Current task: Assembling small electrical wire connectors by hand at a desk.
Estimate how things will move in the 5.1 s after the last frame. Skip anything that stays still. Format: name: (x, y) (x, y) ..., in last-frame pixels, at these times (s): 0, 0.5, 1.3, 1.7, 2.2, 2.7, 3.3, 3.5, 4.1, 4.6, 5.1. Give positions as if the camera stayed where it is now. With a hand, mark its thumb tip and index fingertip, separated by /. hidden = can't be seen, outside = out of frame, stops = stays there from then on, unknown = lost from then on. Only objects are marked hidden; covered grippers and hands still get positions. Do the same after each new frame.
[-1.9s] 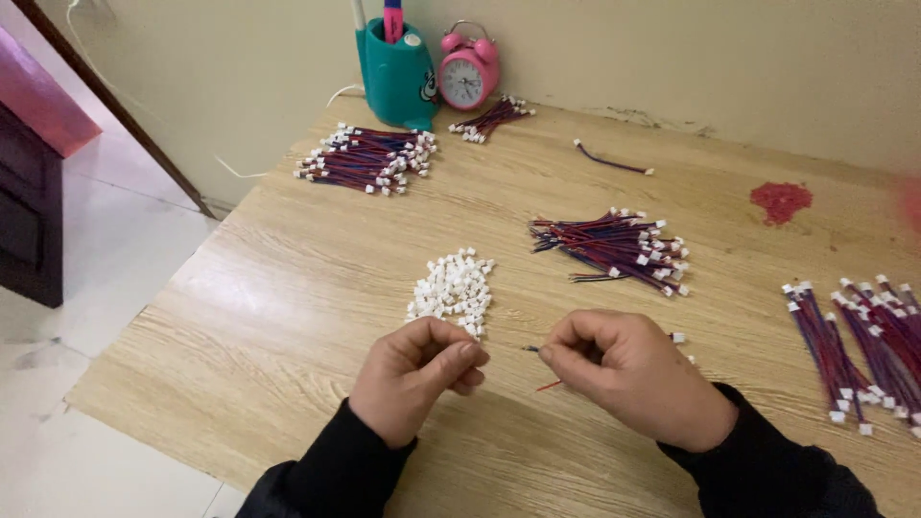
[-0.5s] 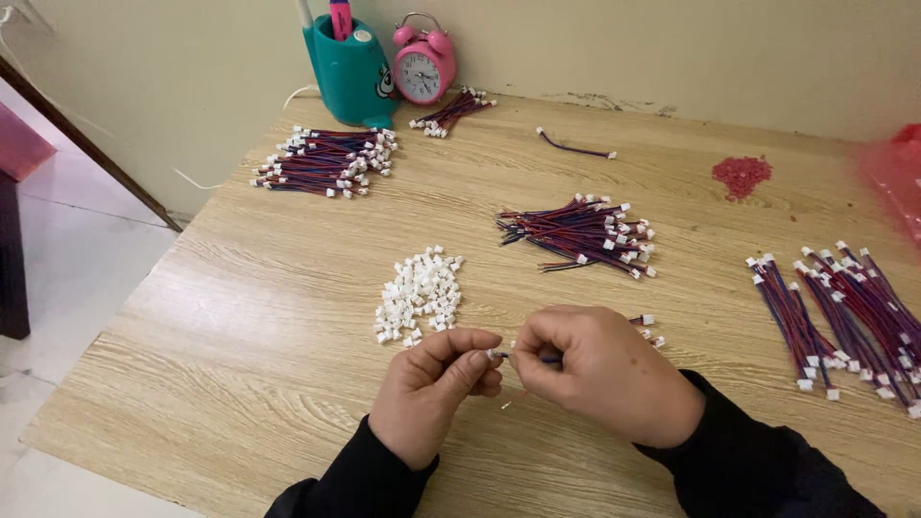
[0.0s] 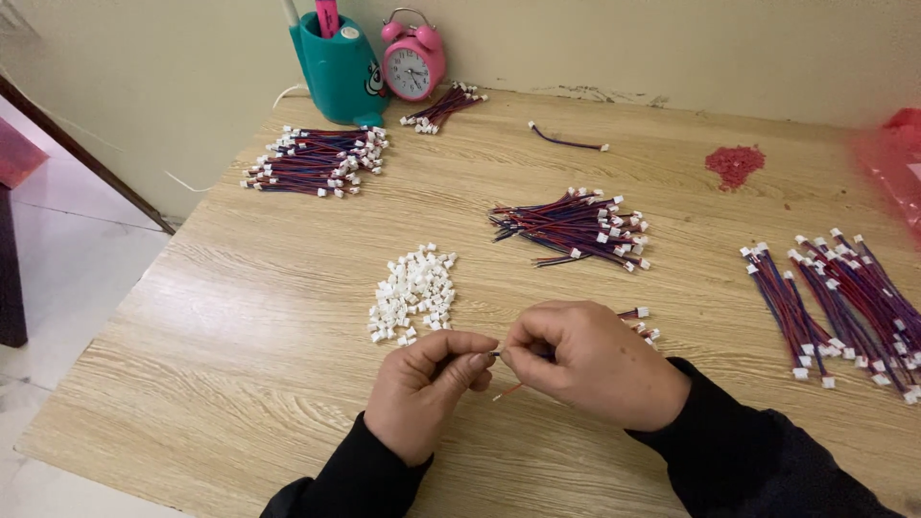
red and blue wire pair with white plug: (547, 360) (547, 355) (575, 354) (582, 349) (579, 342) (582, 343) (580, 347) (579, 347) (587, 352) (609, 351) (595, 365)
small white connector housing: (491, 354) (490, 345) (517, 346) (517, 343) (516, 343) (519, 344) (518, 349) (517, 350) (530, 347) (549, 336) hidden
left hand: (484, 358)/(494, 347) (488, 347)/(494, 329) (515, 351)/(520, 346) (506, 345)/(513, 335) (507, 348)/(512, 338) (508, 351)/(515, 338) (511, 351)/(518, 343) (509, 354)/(512, 344) (520, 353)/(526, 344) (547, 335)/(549, 335) (560, 345)/(561, 344)
right hand: (511, 354)/(518, 366) (504, 347)/(506, 364) (531, 349)/(543, 360) (549, 360)/(546, 359) (551, 353)/(556, 362) (553, 345)/(567, 358) (550, 337)/(563, 356) (550, 342)/(561, 361) (552, 354)/(562, 365) (584, 351)/(590, 352) (570, 266)/(577, 251)

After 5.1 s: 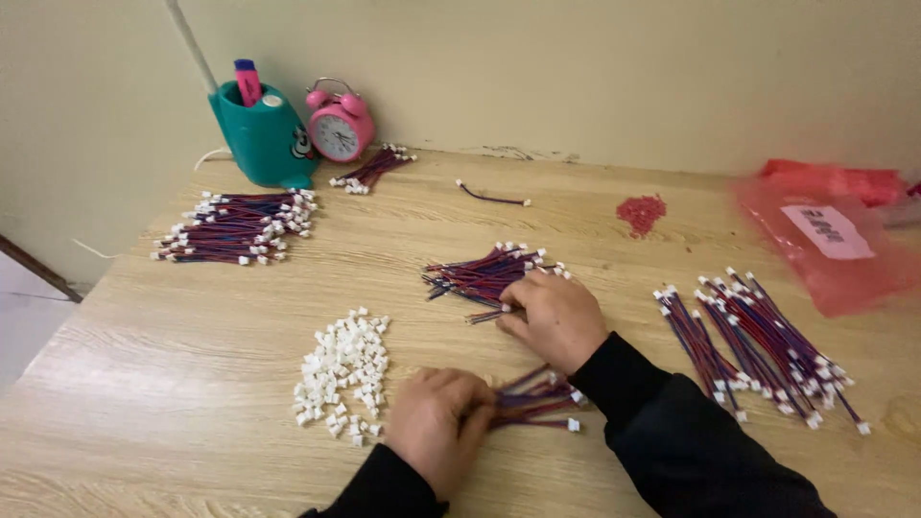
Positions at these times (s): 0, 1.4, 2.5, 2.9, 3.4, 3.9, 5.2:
red and blue wire pair with white plug: (530, 422) (528, 462) hidden hidden hidden hidden hidden
red and blue wire pair with white plug: (489, 314) (494, 392) (468, 387) (472, 411) stops
left hand: (493, 406)/(494, 405) (421, 398)/(420, 406) (428, 386)/(431, 387) (413, 412)/(413, 412) (418, 405)/(429, 403) (422, 408)/(424, 402) (429, 410)/(428, 409)
right hand: (500, 320)/(506, 304) (564, 392)/(559, 373) (455, 383)/(473, 403) (445, 409)/(447, 420) (443, 401)/(458, 418) (442, 404)/(459, 420) (439, 407)/(453, 422)

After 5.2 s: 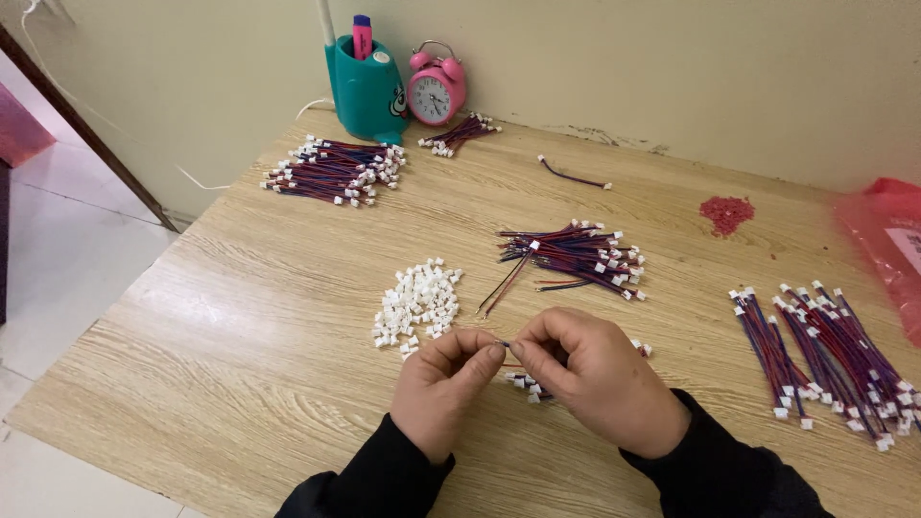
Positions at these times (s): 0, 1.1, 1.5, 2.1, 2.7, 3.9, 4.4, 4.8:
red and blue wire pair with white plug: (551, 354) (550, 356) (551, 356) (550, 362) (540, 386) (555, 372) stops
left hand: (500, 352)/(499, 351) (488, 348)/(493, 348) (487, 347)/(494, 348) (434, 330)/(442, 325) (445, 359)/(435, 370) (486, 367)/(489, 353) stops
right hand: (516, 347)/(527, 363) (513, 349)/(526, 367) (513, 347)/(523, 365) (519, 350)/(531, 369) (509, 381)/(518, 392) (520, 366)/(535, 380) (521, 368)/(531, 381) (514, 363)/(521, 374)

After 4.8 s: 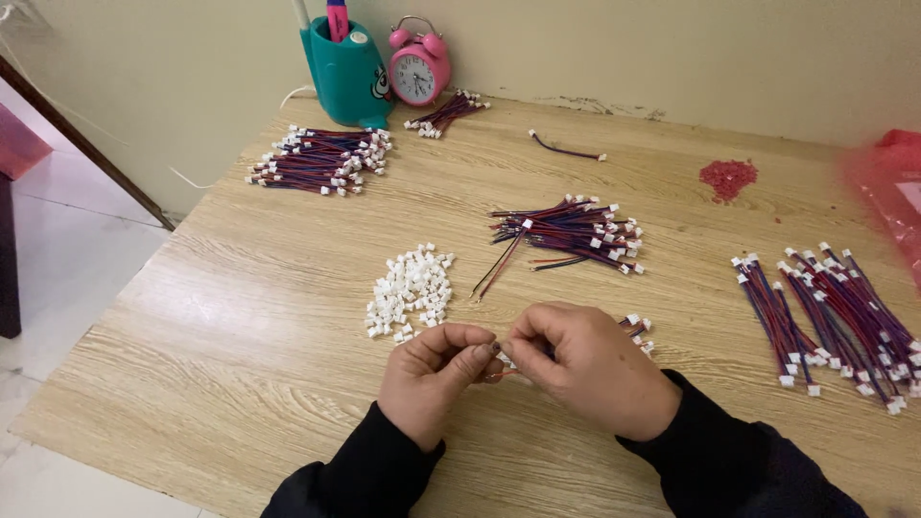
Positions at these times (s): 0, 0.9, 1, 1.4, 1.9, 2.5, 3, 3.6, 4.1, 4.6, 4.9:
red and blue wire pair with white plug: (550, 354) (546, 353) (546, 352) (544, 343) (539, 341) (542, 343) (542, 345) (554, 345) (573, 350) (570, 382) (570, 382)
small white connector housing: (495, 347) (495, 349) (495, 348) (483, 335) (482, 335) (486, 339) (487, 341) (503, 337) (520, 350) (541, 405) (541, 405)
red and blue wire pair with white plug: (499, 262) (499, 262) (499, 262) (499, 262) (499, 262) (499, 262) (499, 262) (499, 262) (502, 265) (508, 235) (529, 294)
left hand: (486, 352)/(486, 340) (487, 352)/(490, 342) (487, 351)/(490, 342) (474, 334)/(481, 325) (474, 335)/(481, 326) (477, 339)/(484, 330) (479, 343)/(485, 333) (492, 340)/(498, 332) (520, 347)/(519, 337) (491, 314)/(481, 277) (537, 299)/(529, 270)
right hand: (508, 346)/(515, 358) (506, 353)/(513, 361) (504, 351)/(514, 361) (502, 354)/(506, 351) (504, 347)/(510, 348) (507, 343)/(517, 348) (504, 342)/(520, 347) (505, 348)/(515, 349) (522, 238)/(514, 226) (551, 223)/(549, 195) (561, 304)/(560, 278)

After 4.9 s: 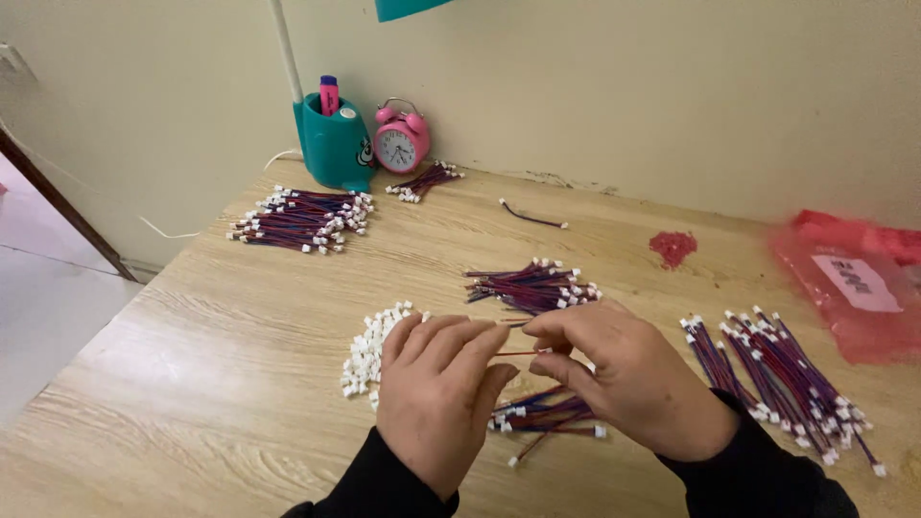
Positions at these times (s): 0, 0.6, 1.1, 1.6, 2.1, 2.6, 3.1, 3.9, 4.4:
red and blue wire pair with white plug: (504, 354) (531, 373) (521, 394) (507, 382) (509, 381) (510, 381) (515, 391) (519, 391) (521, 400)
left hand: (511, 359)/(504, 332) (474, 384)/(473, 393) (481, 393)/(482, 404) (465, 387)/(466, 376) (460, 378)/(466, 384) (463, 382)/(468, 380) (456, 387)/(462, 386) (457, 386)/(464, 386) (461, 390)/(467, 396)
right hand: (533, 364)/(531, 339) (588, 367)/(581, 347) (495, 398)/(501, 402) (501, 381)/(511, 394) (495, 377)/(503, 397) (494, 377)/(504, 394) (489, 391)/(483, 383) (488, 385)/(496, 401) (486, 397)/(493, 408)

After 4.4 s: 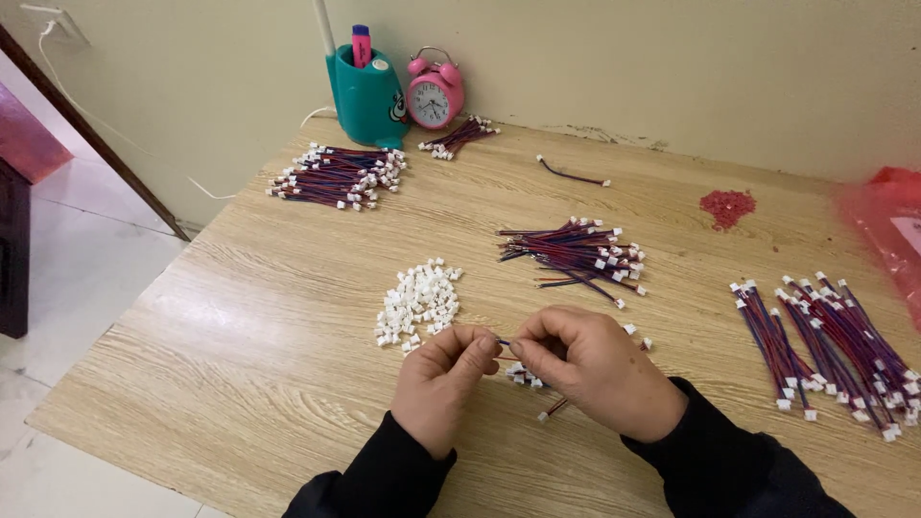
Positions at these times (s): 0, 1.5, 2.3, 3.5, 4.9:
red and blue wire pair with white plug: (551, 351) (550, 355) (513, 407) (541, 380) (554, 364)
left hand: (491, 341)/(496, 347) (487, 342)/(492, 347) (450, 402)/(454, 416) (459, 343)/(456, 340) (482, 355)/(485, 342)
right hand: (515, 346)/(522, 358) (514, 347)/(523, 366) (476, 407)/(492, 422) (503, 375)/(514, 389) (519, 358)/(533, 374)

